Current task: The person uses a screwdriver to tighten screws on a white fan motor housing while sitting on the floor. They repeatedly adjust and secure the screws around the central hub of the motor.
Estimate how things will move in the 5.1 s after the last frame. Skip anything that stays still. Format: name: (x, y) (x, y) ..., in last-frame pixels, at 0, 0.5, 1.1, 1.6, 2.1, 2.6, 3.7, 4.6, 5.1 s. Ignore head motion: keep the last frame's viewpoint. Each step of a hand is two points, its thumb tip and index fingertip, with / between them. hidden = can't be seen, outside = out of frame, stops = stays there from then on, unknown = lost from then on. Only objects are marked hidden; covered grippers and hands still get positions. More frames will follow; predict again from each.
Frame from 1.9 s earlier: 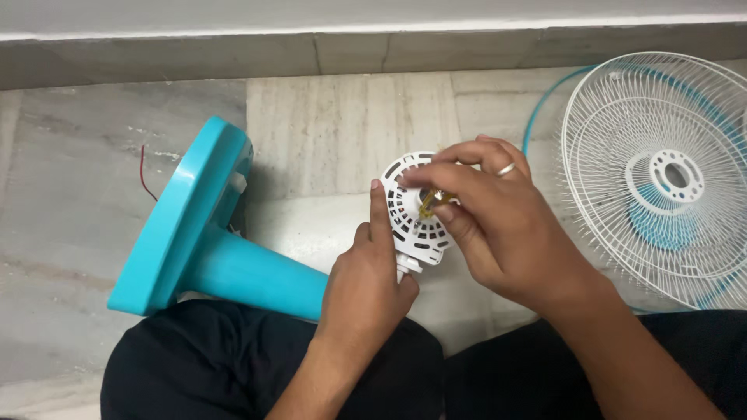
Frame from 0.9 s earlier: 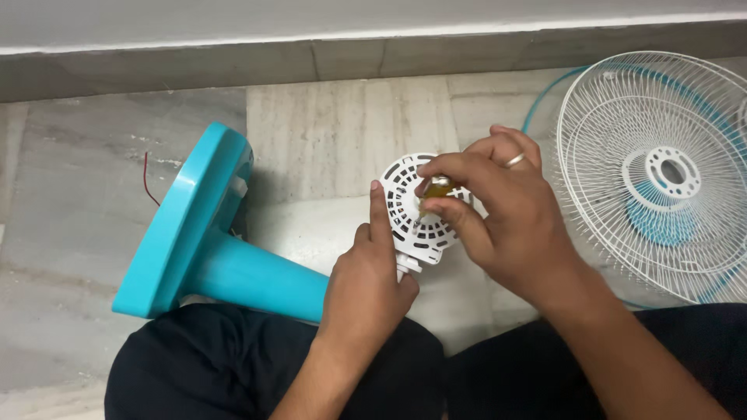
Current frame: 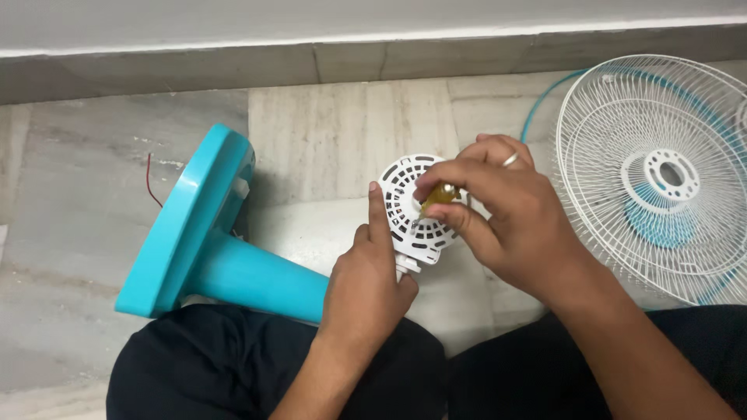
yellow-handled screwdriver: (438, 198) (432, 201) (434, 199) (434, 199) (442, 191) (437, 200) (486, 208) outside outside
white fan motor housing: (421, 207) (419, 201) (419, 202) (420, 205) (425, 207) (419, 203) (437, 234) outside outside
left hand: (407, 276)/(365, 184) (408, 276)/(368, 182) (407, 275)/(367, 183) (404, 276)/(367, 183) (407, 278)/(365, 184) (406, 276)/(367, 185) (413, 302)/(371, 204) outside outside
right hand: (424, 217)/(420, 188) (434, 215)/(415, 181) (442, 210)/(417, 172) (429, 208)/(422, 189) (417, 212)/(438, 183) (437, 212)/(416, 172) (488, 185)/(496, 144) outside outside

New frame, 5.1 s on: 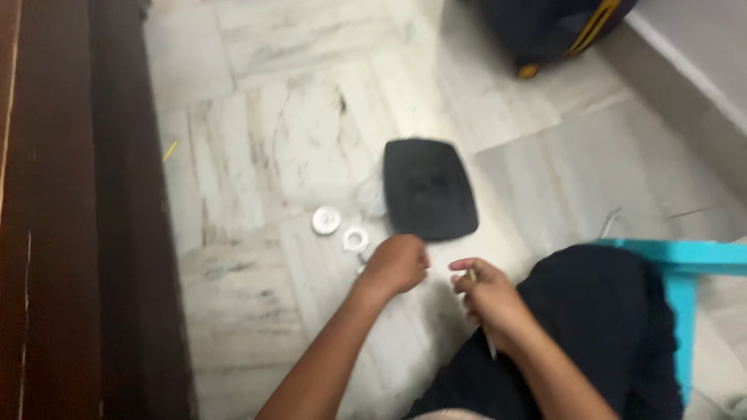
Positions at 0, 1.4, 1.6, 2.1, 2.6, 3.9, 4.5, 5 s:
yellow-handled screwdriver: (476, 292) (531, 294) (645, 344) outside outside hidden hidden hidden
small metal screw: hidden hidden (604, 288) outside outside outside outside outside
left hand: (419, 268)/(425, 265) (500, 264)/(491, 267) (603, 282)/(590, 283) outside outside outside outside outside
right hand: (454, 280)/(450, 270) (502, 269)/(500, 264) (614, 292)/(605, 283) outside outside outside outside outside

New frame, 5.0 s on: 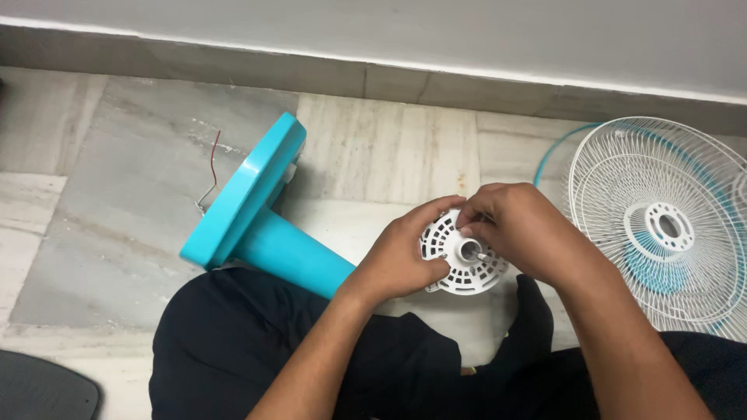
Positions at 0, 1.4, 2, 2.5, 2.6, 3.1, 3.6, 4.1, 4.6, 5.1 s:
yellow-handled screwdriver: hidden hidden hidden hidden (572, 258) (544, 215) (522, 272) (561, 304) hidden hidden
small metal screw: (458, 229) (465, 235) (463, 237) (465, 237) (465, 237) (465, 237) (465, 237) (465, 237) (468, 238) (472, 241)
right hand: (459, 232)/(463, 228) (468, 241)/(477, 238) (466, 240)/(472, 239) (485, 220)/(476, 210) (520, 186)/(516, 173) (563, 216)/(554, 199) (561, 314)/(545, 283) (548, 266)/(542, 248) (474, 257)/(482, 249) (471, 251)/(479, 247)

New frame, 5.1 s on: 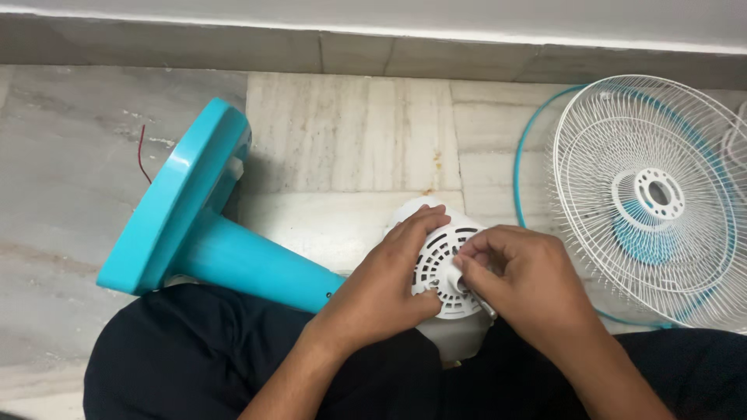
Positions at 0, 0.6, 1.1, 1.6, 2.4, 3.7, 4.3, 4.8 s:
yellow-handled screwdriver: hidden hidden (551, 360) (536, 341) (533, 339) (522, 187) (492, 207) (491, 207)
white fan motor housing: (452, 278) (451, 277) (452, 268) (450, 271) (452, 265) (463, 253) (452, 236) (456, 237)
small metal screw: (456, 254) (456, 259) (466, 253) (453, 249) (449, 243) (452, 228) (437, 215) (442, 214)
left hand: (432, 297)/(443, 219) (432, 299)/(445, 218) (434, 290)/(439, 213) (430, 291)/(439, 214) (432, 286)/(439, 212) (447, 279)/(431, 197) (444, 260)/(417, 185) (446, 262)/(420, 185)
right hand: (457, 262)/(465, 255) (462, 268)/(471, 264) (466, 257)/(481, 263) (455, 252)/(463, 257) (450, 247)/(460, 253) (561, 187)/(554, 171) (511, 210)/(507, 193) (510, 208)/(505, 191)

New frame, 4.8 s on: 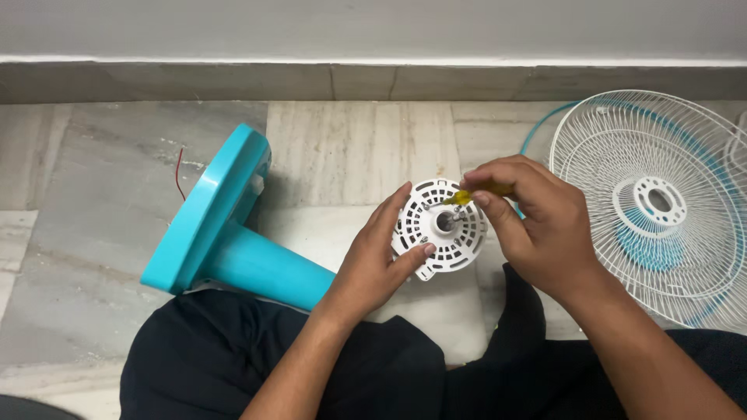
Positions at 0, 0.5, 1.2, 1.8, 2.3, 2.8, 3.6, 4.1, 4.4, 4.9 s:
yellow-handled screwdriver: (466, 196) (466, 194) (466, 194) (464, 190) (461, 188) stops
right hand: (477, 193)/(472, 179) (476, 189)/(473, 171) (474, 186)/(474, 163) (467, 195)/(455, 145) (466, 185)/(457, 140) (479, 190)/(460, 146) (465, 188)/(482, 166) (466, 186)/(470, 169) (470, 187)/(481, 174) (467, 185)/(480, 173)

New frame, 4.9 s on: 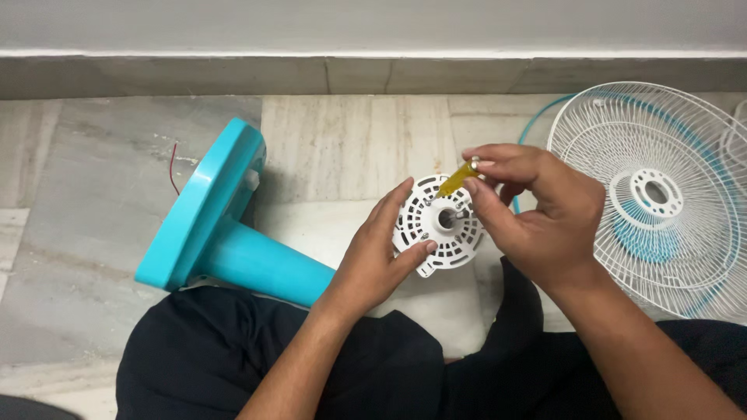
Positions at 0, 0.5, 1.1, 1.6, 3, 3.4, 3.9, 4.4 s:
right hand: (467, 179)/(480, 166) (463, 181)/(468, 159) (466, 192)/(479, 185) (474, 179)/(468, 156) (469, 179)/(478, 172) (479, 177)/(481, 165) (479, 182)/(473, 162) (466, 181)/(464, 159)

